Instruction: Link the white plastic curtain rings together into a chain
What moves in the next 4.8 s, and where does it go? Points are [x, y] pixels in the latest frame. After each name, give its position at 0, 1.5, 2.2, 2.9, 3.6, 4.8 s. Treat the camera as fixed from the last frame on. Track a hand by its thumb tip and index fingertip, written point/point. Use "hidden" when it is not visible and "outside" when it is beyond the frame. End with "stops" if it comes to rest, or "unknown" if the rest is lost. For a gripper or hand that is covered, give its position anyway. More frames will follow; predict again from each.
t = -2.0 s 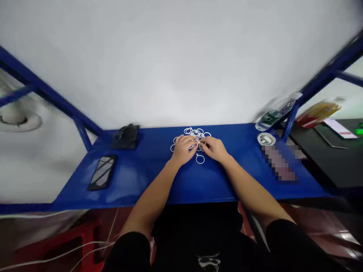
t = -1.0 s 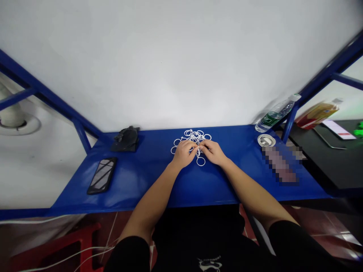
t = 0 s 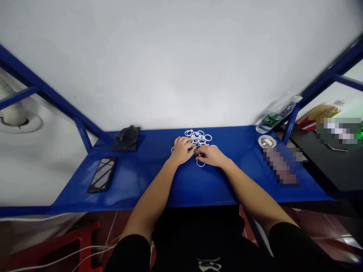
white plastic curtain ring: [201, 162] [205, 172] stops
white plastic curtain ring: [201, 156] [214, 163] stops
white plastic curtain ring: hidden [201, 149] [200, 156] hidden hidden [212, 160]
white plastic curtain ring: hidden hidden hidden [192, 147] [197, 149] [202, 162]
left hand: [193, 148]/[194, 148] [198, 148]/[198, 147] [185, 146]/[186, 146] [192, 143]/[193, 144] [192, 144]/[194, 143] [201, 156]/[201, 158]
right hand: [197, 158]/[196, 155] [204, 148]/[204, 151] [196, 162]/[198, 161] [193, 164]/[197, 161] [195, 154]/[197, 153] [209, 141]/[208, 142]

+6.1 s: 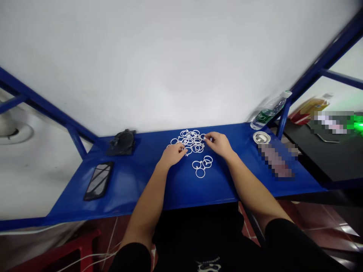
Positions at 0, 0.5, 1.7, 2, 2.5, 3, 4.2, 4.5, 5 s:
white plastic curtain ring: [188, 150] [194, 148] [194, 158] [199, 160] [202, 164] stops
white plastic curtain ring: hidden hidden hidden [198, 147] [199, 142] [195, 145] [195, 152] [194, 155] [194, 165]
left hand: [187, 150]/[185, 150] [191, 148]/[194, 147] [197, 156]/[195, 157] [203, 163]/[196, 167] [202, 159]/[195, 162] [193, 149]/[192, 142] [193, 149]/[193, 152] [193, 151]/[193, 154] [200, 160]/[199, 158]
right hand: [205, 139]/[204, 138] [193, 148]/[194, 148] [203, 146]/[202, 145] [199, 151]/[197, 149] [201, 145]/[201, 146] [196, 148]/[196, 146] [196, 150]/[195, 151] [196, 151]/[198, 153] [207, 143]/[202, 137]

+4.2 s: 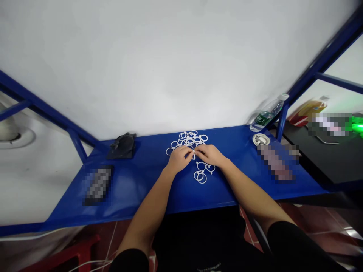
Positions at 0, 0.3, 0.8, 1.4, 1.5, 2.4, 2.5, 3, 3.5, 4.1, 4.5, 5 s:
white plastic curtain ring: [194, 155] [194, 158] [194, 168] [194, 171] [194, 171] [194, 171] [194, 171] [194, 171] [194, 171] [194, 171] hidden hidden
white plastic curtain ring: hidden hidden hidden [198, 146] [198, 146] [193, 152] [194, 157] [196, 163] stops
white plastic curtain ring: hidden hidden hidden hidden hidden hidden hidden [180, 148] [185, 145] [194, 150] [205, 159] [203, 160]
left hand: [193, 152]/[192, 155] [193, 154]/[192, 157] [200, 163]/[199, 161] [196, 158]/[198, 154] [196, 156]/[197, 153] [190, 149]/[190, 152] [183, 146]/[184, 147] [176, 150]/[182, 147] [185, 146]/[187, 145] [193, 151]/[195, 150] [180, 147]/[178, 141] [174, 152]/[170, 143]
right hand: [195, 153]/[194, 154] [195, 154]/[197, 156] [207, 145]/[201, 140] [204, 146]/[202, 144] [203, 144]/[202, 143] [196, 154]/[199, 153] [197, 156]/[199, 157] [206, 146]/[203, 143] [195, 149]/[191, 146] [196, 151]/[196, 153] [205, 148]/[205, 150] [199, 154]/[199, 154]

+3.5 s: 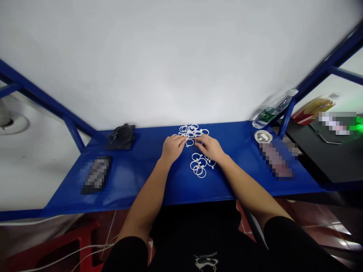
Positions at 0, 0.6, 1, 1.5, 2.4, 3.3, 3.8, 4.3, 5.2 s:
white plastic curtain ring: [185, 139] [194, 144] [206, 153] [203, 154] hidden hidden hidden hidden hidden
white plastic curtain ring: hidden [170, 145] [169, 143] [168, 141] [190, 146] [194, 155] [198, 160] hidden hidden
left hand: [186, 140]/[187, 139] [193, 144]/[195, 144] [180, 140]/[178, 134] [174, 145]/[170, 136] [194, 144]/[190, 145] [196, 153]/[195, 152] [204, 162]/[206, 159] [194, 145]/[195, 141] [194, 144]/[194, 142]
right hand: [195, 143]/[192, 140] [197, 145]/[197, 147] [206, 143]/[206, 145] [199, 148]/[199, 148] [196, 146]/[195, 147] [204, 138]/[203, 140] [205, 142]/[203, 141] [198, 144]/[196, 144] [200, 140]/[197, 141]

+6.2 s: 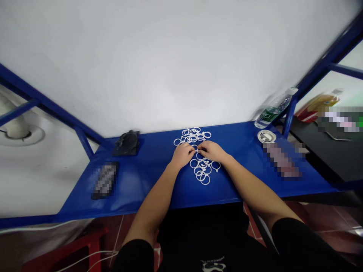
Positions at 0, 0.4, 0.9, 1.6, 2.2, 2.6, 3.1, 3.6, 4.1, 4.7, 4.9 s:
white plastic curtain ring: [195, 148] [197, 148] [198, 148] [200, 159] hidden hidden hidden hidden hidden hidden hidden
white plastic curtain ring: hidden hidden hidden [202, 137] [194, 144] [196, 148] [198, 150] [199, 152] [199, 152] hidden hidden
white plastic curtain ring: hidden hidden hidden hidden [208, 138] [209, 137] [210, 138] [213, 138] [206, 141] [198, 148] [200, 149]
left hand: [194, 151]/[194, 152] [197, 149]/[196, 150] [198, 149]/[197, 145] [201, 155]/[200, 157] [192, 144]/[194, 142] [192, 146]/[195, 147] [195, 148]/[197, 149] [194, 147]/[194, 148] [185, 142]/[185, 138] [195, 149]/[197, 152] [195, 149]/[197, 152]
right hand: [200, 151]/[198, 151] [199, 148]/[197, 148] [199, 147]/[199, 150] [207, 139]/[204, 135] [197, 148]/[192, 141] [208, 137]/[208, 133] [209, 141]/[208, 132] [212, 137]/[210, 136] [204, 142]/[202, 141] [196, 151]/[195, 150] [196, 151]/[195, 152]

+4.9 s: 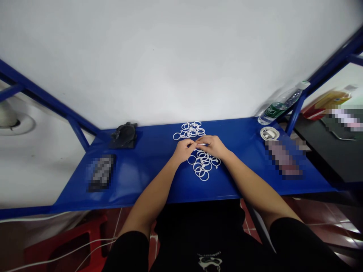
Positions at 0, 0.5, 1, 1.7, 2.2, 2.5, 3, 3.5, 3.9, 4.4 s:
white plastic curtain ring: [176, 136] [178, 134] [180, 136] [196, 141] [198, 146] [199, 147] hidden hidden hidden hidden
white plastic curtain ring: hidden hidden hidden hidden [201, 131] [201, 132] [202, 133] [197, 138] [196, 140] [199, 139]
left hand: [195, 143]/[197, 147] [179, 137]/[181, 131] [183, 134]/[184, 134] [196, 141]/[196, 142] [197, 145]/[197, 145] [194, 143]/[196, 142] [194, 143]/[195, 139] [194, 141]/[196, 140] [194, 141]/[195, 143] [195, 142]/[196, 144]
right hand: [196, 146]/[195, 146] [196, 148]/[194, 147] [197, 143]/[195, 142] [198, 141]/[197, 143] [204, 137]/[200, 134] [205, 138]/[201, 135] [203, 136]/[202, 136] [197, 143]/[196, 142] stops

